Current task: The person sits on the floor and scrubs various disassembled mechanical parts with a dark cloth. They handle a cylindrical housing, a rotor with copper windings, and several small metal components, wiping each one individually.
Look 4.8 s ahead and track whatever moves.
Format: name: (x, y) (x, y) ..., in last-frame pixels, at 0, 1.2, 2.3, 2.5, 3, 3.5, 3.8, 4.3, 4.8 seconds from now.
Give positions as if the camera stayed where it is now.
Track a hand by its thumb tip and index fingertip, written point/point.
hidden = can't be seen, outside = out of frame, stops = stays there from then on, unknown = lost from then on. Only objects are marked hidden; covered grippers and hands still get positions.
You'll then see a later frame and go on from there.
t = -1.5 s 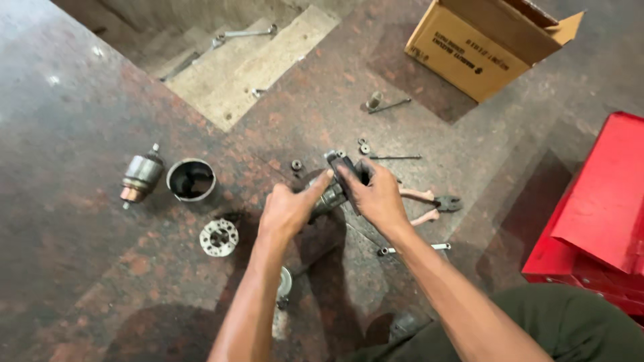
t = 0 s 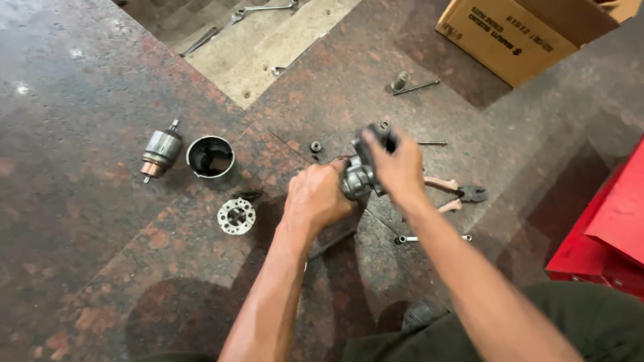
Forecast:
grey metal starter motor housing: (355, 178) (309, 174) stops
dark abrasive cloth: (374, 149) (401, 171) (386, 187) (376, 193) (385, 167) (399, 167) (388, 188) (355, 203) (353, 208)
rotor with copper end: (161, 151) (161, 151) (161, 151) (161, 151) (161, 151) (161, 151) (161, 151) (118, 149) (100, 136)
left hand: (349, 198)/(339, 168) (420, 200)/(400, 163) (380, 177)/(376, 174) (381, 180)/(368, 171) (373, 172)/(376, 151) (387, 188)/(385, 170) (285, 210)/(276, 205) (123, 165)/(93, 150) (123, 140)/(116, 147)
right hand: (366, 134)/(377, 140) (411, 168)/(402, 159) (390, 187)/(377, 182) (387, 190)/(377, 181) (384, 180)/(384, 157) (400, 171)/(399, 151) (394, 174)/(394, 158) (358, 190)/(351, 177) (359, 193)/(349, 178)

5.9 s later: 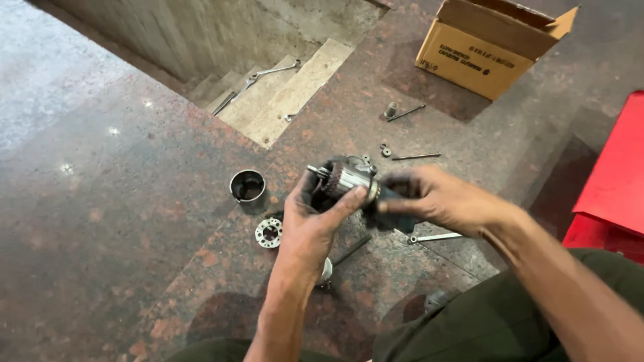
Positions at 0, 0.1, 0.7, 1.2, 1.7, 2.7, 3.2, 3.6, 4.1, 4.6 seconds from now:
dark abrasive cloth: (394, 213) (398, 229) (357, 202) (374, 208) hidden hidden (390, 203) (378, 206) hidden hidden
rotor with copper end: (349, 183) (359, 189) (336, 189) (357, 195) (361, 198) (369, 194) (357, 192) (361, 197) (377, 200) (376, 203)
left hand: (362, 192)/(351, 167) (370, 201)/(360, 172) (328, 147)/(328, 161) (355, 156)/(352, 171) (366, 158)/(358, 173) (370, 155)/(359, 156) (339, 151)/(342, 161) (356, 153)/(351, 161) (380, 155)/(367, 159) (378, 158)/(367, 159)
right hand: (380, 208)/(371, 200) (380, 224)/(374, 225) (357, 211)/(365, 195) (367, 218)/(373, 212) (366, 221)/(372, 217) (373, 219)/(381, 212) (383, 213)/(401, 183) (376, 215)/(382, 203) (378, 214)/(385, 196) (385, 216)/(393, 205)

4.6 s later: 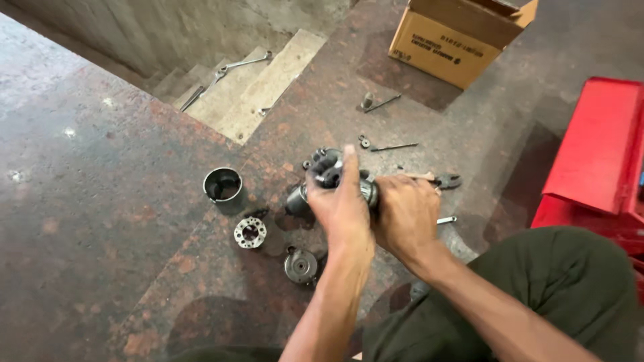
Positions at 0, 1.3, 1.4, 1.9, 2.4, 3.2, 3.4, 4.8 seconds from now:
dark abrasive cloth: hidden (383, 190) (385, 196) (378, 191) hidden hidden hidden (356, 184)
rotor with copper end: (360, 190) (360, 186) (362, 192) (358, 185) (355, 186) (356, 189) (361, 190) (317, 177)
left hand: (358, 144)/(347, 146) (347, 144)/(342, 142) (359, 145)/(354, 139) (355, 147)/(348, 142) (361, 146)/(352, 144) (345, 151)/(329, 151) (374, 150)/(363, 145) (291, 137)/(289, 143)
right hand: (370, 203)/(377, 191) (374, 201)/(379, 179) (372, 215)/(374, 198) (366, 212)/(366, 197) (356, 218)/(370, 213) (362, 204)/(371, 195) (359, 219)/(362, 214) (344, 205)/(353, 157)

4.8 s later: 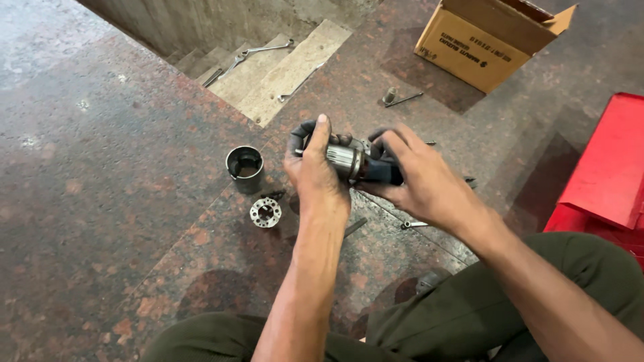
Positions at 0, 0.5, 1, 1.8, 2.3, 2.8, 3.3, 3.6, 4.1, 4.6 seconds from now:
dark abrasive cloth: (380, 171) (366, 166) (385, 172) (423, 180) (365, 168) (401, 161) (447, 126) (410, 153) (387, 159) (404, 170)
rotor with copper end: (342, 161) (344, 161) (364, 166) (359, 166) (353, 156) (395, 149) (387, 149) (391, 158) (385, 169) (392, 172)
left hand: (322, 119)/(318, 125) (310, 127)/(316, 134) (349, 125)/(342, 127) (323, 135)/(349, 141) (333, 133)/(351, 127) (358, 125)/(369, 112) (414, 162)/(396, 146) (402, 183)/(376, 144) (398, 191)/(340, 133) (404, 205)/(378, 185)
right hand: (366, 190)/(380, 145) (372, 163)/(372, 145) (373, 188)/(371, 168) (393, 181)/(406, 177) (357, 186)/(378, 139) (404, 146)/(390, 144) (456, 114)/(436, 108) (410, 182)/(396, 131) (420, 171)/(383, 144) (410, 161)/(399, 145)

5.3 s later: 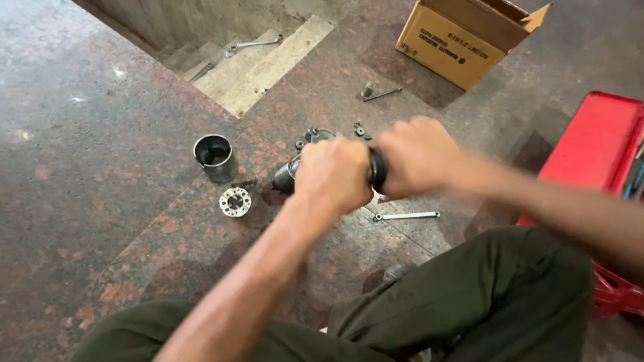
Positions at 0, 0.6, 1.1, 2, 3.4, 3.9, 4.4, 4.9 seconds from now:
dark abrasive cloth: (377, 170) (370, 156) (383, 152) (386, 160) (401, 133) (375, 134) (368, 143) (366, 156)
rotor with copper end: (368, 169) (361, 155) (379, 150) (376, 161) (369, 138) (361, 137) (359, 146) (359, 155)
left hand: (359, 181)/(353, 177) (349, 166)/(343, 165) (359, 153)/(357, 151) (368, 181)/(363, 176) (362, 155)/(346, 148) (366, 170)/(352, 166) (343, 151)/(339, 145) (356, 168)/(348, 167)
right hand: (386, 184)/(388, 165) (382, 159)/(384, 150) (393, 171)/(399, 155) (394, 171)/(388, 161) (407, 155)/(383, 113) (379, 132)/(366, 112) (374, 156)/(376, 144) (373, 157)/(371, 141)

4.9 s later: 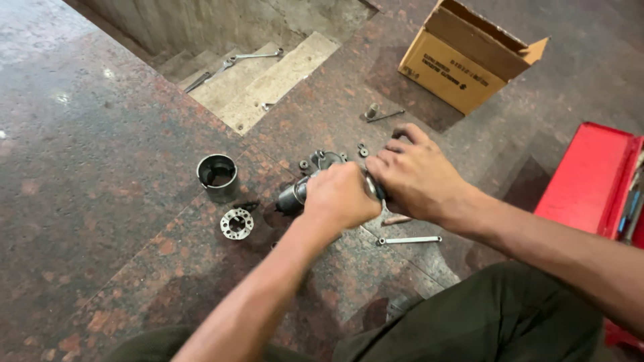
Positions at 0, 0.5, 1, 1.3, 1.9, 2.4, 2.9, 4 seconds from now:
dark abrasive cloth: (377, 187) (370, 195) (362, 195) (373, 185) (372, 181) (379, 196) (381, 189) (378, 200)
rotor with copper end: (369, 185) (362, 192) (355, 190) (365, 183) (365, 179) (372, 195) (373, 188) (371, 199)
left hand: (366, 199)/(357, 196) (366, 215)/(356, 211) (357, 212)/(350, 206) (348, 184)/(348, 180) (350, 182)/(347, 180) (352, 196)/(350, 190) (353, 185)/(352, 180) (356, 205)/(350, 198)
right hand: (385, 188)/(383, 173) (377, 183)/(373, 173) (369, 181)/(362, 170) (390, 200)/(390, 186) (388, 200)/(384, 182) (391, 216)/(393, 202) (393, 209)/(393, 198) (390, 223)/(385, 208)

